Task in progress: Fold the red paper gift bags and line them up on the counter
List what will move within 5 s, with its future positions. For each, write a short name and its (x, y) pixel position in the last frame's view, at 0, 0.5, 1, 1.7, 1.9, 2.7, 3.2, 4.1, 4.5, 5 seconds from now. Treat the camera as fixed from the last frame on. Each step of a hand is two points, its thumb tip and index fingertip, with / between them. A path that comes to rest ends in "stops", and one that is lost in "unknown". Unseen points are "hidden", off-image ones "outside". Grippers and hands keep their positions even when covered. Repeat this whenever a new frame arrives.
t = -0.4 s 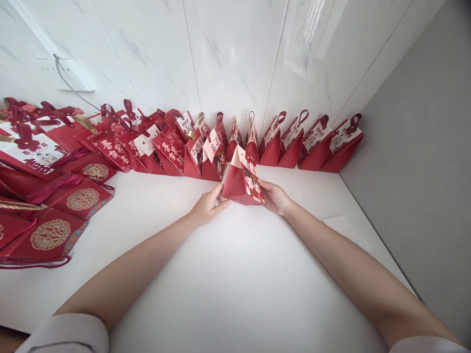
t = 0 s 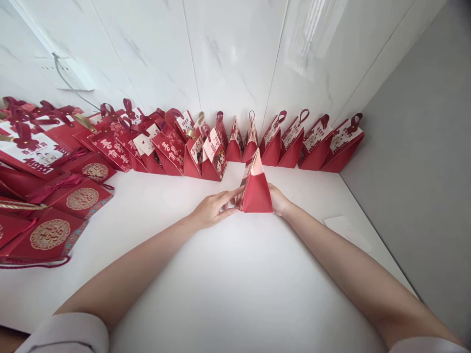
red cartoon-couple gift bag with bow: (255, 186) (256, 190) (254, 191) (242, 176) (243, 179) (241, 187) stops
left hand: (235, 211)/(242, 189) (239, 225)/(241, 185) (239, 223)/(240, 184) (216, 192)/(216, 174) (227, 199)/(222, 189) (229, 197)/(232, 191) (225, 196)/(227, 188) (227, 198)/(227, 185) stops
right hand: (252, 185)/(247, 185) (252, 187)/(247, 183) (250, 188)/(243, 179) (256, 179)/(252, 178) (257, 179)/(249, 178) (258, 175)/(250, 194) (259, 174)/(245, 181) (259, 176)/(245, 187) stops

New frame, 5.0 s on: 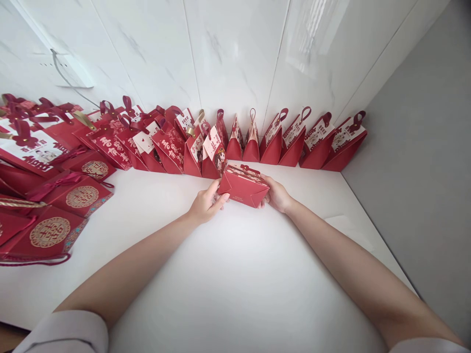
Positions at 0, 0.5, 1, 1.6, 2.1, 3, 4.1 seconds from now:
red cartoon-couple gift bag with bow: (244, 185) (244, 184) (243, 185) (242, 183) (243, 182) (233, 178) (234, 178)
left hand: (227, 196)/(226, 183) (227, 196)/(227, 183) (227, 192)/(229, 191) (219, 190)/(228, 187) (223, 189)/(229, 184) (223, 193)/(214, 164) (217, 179)/(224, 173)
right hand: (260, 174)/(247, 187) (259, 174)/(249, 189) (260, 174)/(252, 192) (261, 174)/(253, 190) (261, 173)/(249, 184) (246, 193)/(247, 170) (247, 190)/(241, 179)

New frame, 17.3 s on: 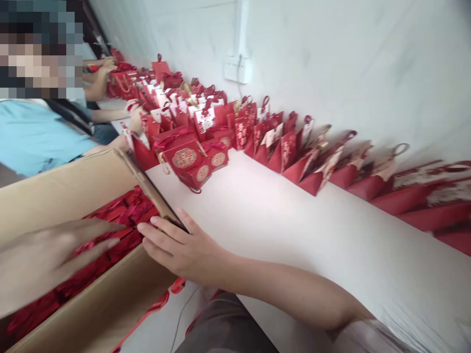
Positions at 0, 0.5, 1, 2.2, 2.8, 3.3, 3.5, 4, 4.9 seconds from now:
red cartoon-couple gift bag with ribbon loop: hidden (363, 164) (346, 174) (340, 192) (344, 190) (339, 191) (338, 196) (335, 200) (341, 188)
right hand: (165, 255)/(150, 245) (359, 173)/(355, 158) (366, 172)/(359, 167) (361, 209)/(356, 188) (362, 207)/(353, 191) (355, 220)/(372, 189) (346, 224)/(359, 191) (357, 214)/(353, 192) (350, 218)/(375, 191)

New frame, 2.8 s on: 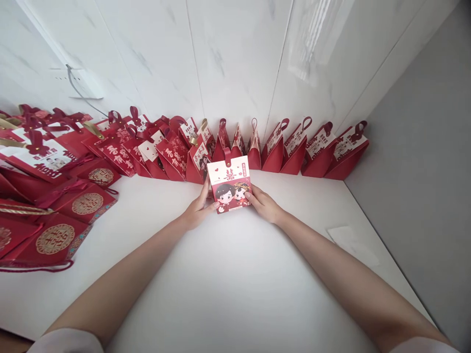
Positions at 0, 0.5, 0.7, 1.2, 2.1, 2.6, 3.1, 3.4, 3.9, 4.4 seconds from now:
red cartoon-couple gift bag with ribbon loop: (230, 184) (225, 188) (226, 193) (228, 197) (225, 186) (226, 189) (228, 187) (229, 187) (225, 191) (223, 192)
left hand: (220, 203)/(206, 175) (206, 188)/(203, 172) (205, 189)/(208, 173) (219, 203)/(209, 176) (215, 203)/(218, 183) (223, 211)/(224, 183) (217, 203)/(224, 184) (219, 205)/(224, 183) (210, 197)/(212, 184) (211, 196)/(213, 181)
right hand: (246, 193)/(240, 181) (243, 211)/(247, 174) (240, 218)/(240, 180) (244, 202)/(240, 182) (239, 210)/(246, 176) (240, 214)/(231, 200) (244, 210)/(233, 195) (245, 210)/(234, 195) (241, 201)/(248, 178) (240, 204)/(245, 207)

